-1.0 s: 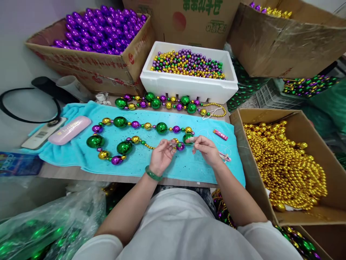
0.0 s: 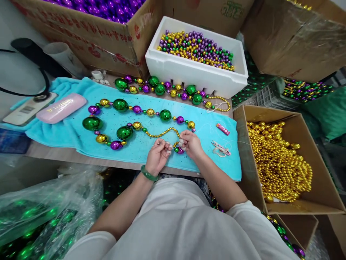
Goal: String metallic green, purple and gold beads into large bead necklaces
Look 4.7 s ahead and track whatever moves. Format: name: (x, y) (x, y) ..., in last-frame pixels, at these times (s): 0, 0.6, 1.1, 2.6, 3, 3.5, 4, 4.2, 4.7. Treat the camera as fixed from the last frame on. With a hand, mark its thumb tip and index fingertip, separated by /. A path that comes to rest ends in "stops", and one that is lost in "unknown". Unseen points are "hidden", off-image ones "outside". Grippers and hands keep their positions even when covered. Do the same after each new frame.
left hand: (167, 141)/(163, 144) (174, 133)/(171, 136) (176, 137)/(173, 140) (167, 138)/(165, 141) (166, 140)/(166, 139) (168, 140)/(170, 141) (177, 148)/(181, 151) (179, 151)/(182, 151) (181, 147)/(182, 151)
right hand: (179, 135)/(184, 136) (185, 124)/(189, 126) (179, 134)/(184, 134) (176, 133)/(180, 132) (176, 132)/(180, 133) (177, 133)/(181, 133) (177, 134)/(181, 134) (180, 132)/(183, 132) (181, 133)/(185, 133)

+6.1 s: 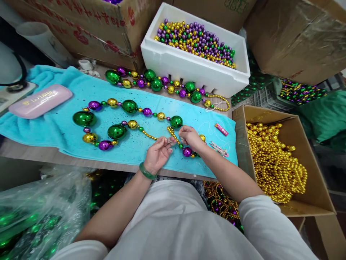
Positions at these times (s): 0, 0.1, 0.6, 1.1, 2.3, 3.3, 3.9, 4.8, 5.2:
left hand: (167, 139)/(166, 143) (167, 138)/(166, 142) (175, 145)/(172, 151) (181, 149)/(178, 151) (178, 157)/(176, 159) (175, 144)/(174, 147) (168, 148)/(169, 152) (165, 149)/(166, 151) (162, 149)/(161, 152)
right hand: (177, 134)/(181, 133) (177, 134)/(181, 134) (182, 134)/(184, 133) (178, 134)/(181, 136) (167, 174)/(167, 174) (177, 146)/(176, 145) (180, 142)/(180, 143) (180, 139)/(183, 139) (181, 139)/(183, 140)

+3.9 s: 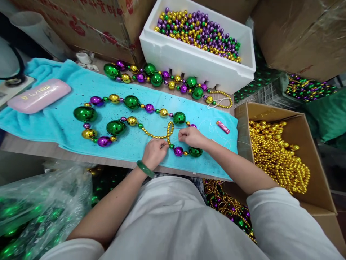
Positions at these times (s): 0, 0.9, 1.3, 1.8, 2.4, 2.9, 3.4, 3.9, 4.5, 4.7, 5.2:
left hand: (168, 145)/(169, 149) (165, 146)/(166, 148) (162, 146)/(160, 149) (171, 136)/(171, 140) (175, 139)/(175, 132) (174, 137)/(174, 138) (172, 137)/(172, 137) (170, 137)/(172, 132) (167, 140)/(168, 141) (161, 144)/(163, 146) (165, 134)/(166, 134)
right hand: (180, 139)/(180, 141) (180, 136)/(183, 136) (181, 136)/(183, 138) (183, 137)/(180, 140) (179, 134)/(175, 136) (176, 134)/(173, 134) (174, 142)/(172, 144) (172, 138)/(169, 138) (179, 139)/(178, 141) (192, 139)/(190, 141) (182, 136)/(184, 135)

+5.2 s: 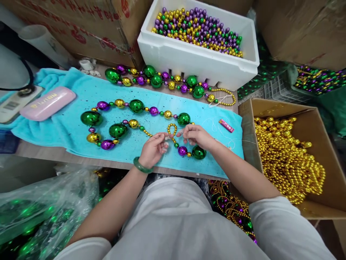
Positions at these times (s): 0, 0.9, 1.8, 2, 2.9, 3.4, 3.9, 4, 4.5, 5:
left hand: (166, 135)/(167, 136) (171, 140)/(171, 143) (177, 138)/(177, 140) (176, 137)/(176, 140) (176, 140)/(173, 143) (176, 139)/(170, 143) (174, 140)/(172, 142) (172, 140)/(172, 141) (171, 138)/(173, 138) (163, 142)/(166, 144)
right hand: (183, 137)/(186, 136) (177, 136)/(182, 136) (176, 131)/(175, 135) (177, 132)/(174, 133) (178, 136)/(176, 139) (178, 138)/(177, 139) (177, 143)/(176, 144) (179, 139)/(177, 140) (174, 140)/(171, 140) (193, 137)/(189, 136)

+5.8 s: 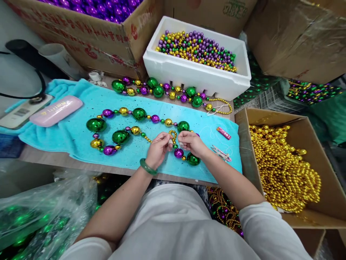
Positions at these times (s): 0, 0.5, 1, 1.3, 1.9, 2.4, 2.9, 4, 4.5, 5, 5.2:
green, purple and gold bead necklace: (143, 134) (146, 132) (162, 137) (153, 137) (153, 138) (147, 137) (159, 131) (157, 110) (162, 116) (162, 119) (160, 122)
left hand: (172, 135)/(170, 138) (168, 136)/(169, 138) (191, 146)/(186, 147) (194, 141)/(191, 141) (199, 144)/(193, 145) (180, 145)/(179, 140) (170, 142)/(163, 142) unknown
right hand: (178, 139)/(182, 140) (170, 146)/(170, 141) (188, 135)/(191, 144) (226, 136)/(223, 135) (214, 150)/(214, 146) (193, 148)/(194, 139) (204, 133)/(204, 134) (180, 115)/(183, 100) (181, 121)/(184, 110) (216, 118)/(213, 108) (218, 118)/(215, 109)

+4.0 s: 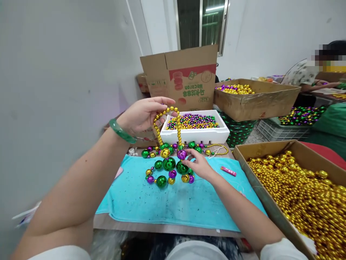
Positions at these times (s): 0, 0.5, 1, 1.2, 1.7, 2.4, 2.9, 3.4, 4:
green, purple and gold bead necklace: (169, 160) (172, 162) (172, 165) (172, 167) (173, 171) (173, 179) stops
left hand: (168, 108)/(175, 104) (173, 124)/(179, 118) (160, 136)/(161, 137) (159, 144)/(159, 143) (157, 159)/(155, 161) (186, 199)/(188, 196) (183, 199)/(185, 201) (187, 199)/(188, 201) (189, 195)/(188, 191)
right hand: (182, 161)/(183, 153) (183, 164)/(184, 158) (202, 158)/(200, 153) (203, 158)/(201, 153) (202, 166)/(199, 159) (195, 201)/(191, 194) (188, 200)/(189, 198) (186, 206)/(185, 198) (188, 188)/(190, 192)

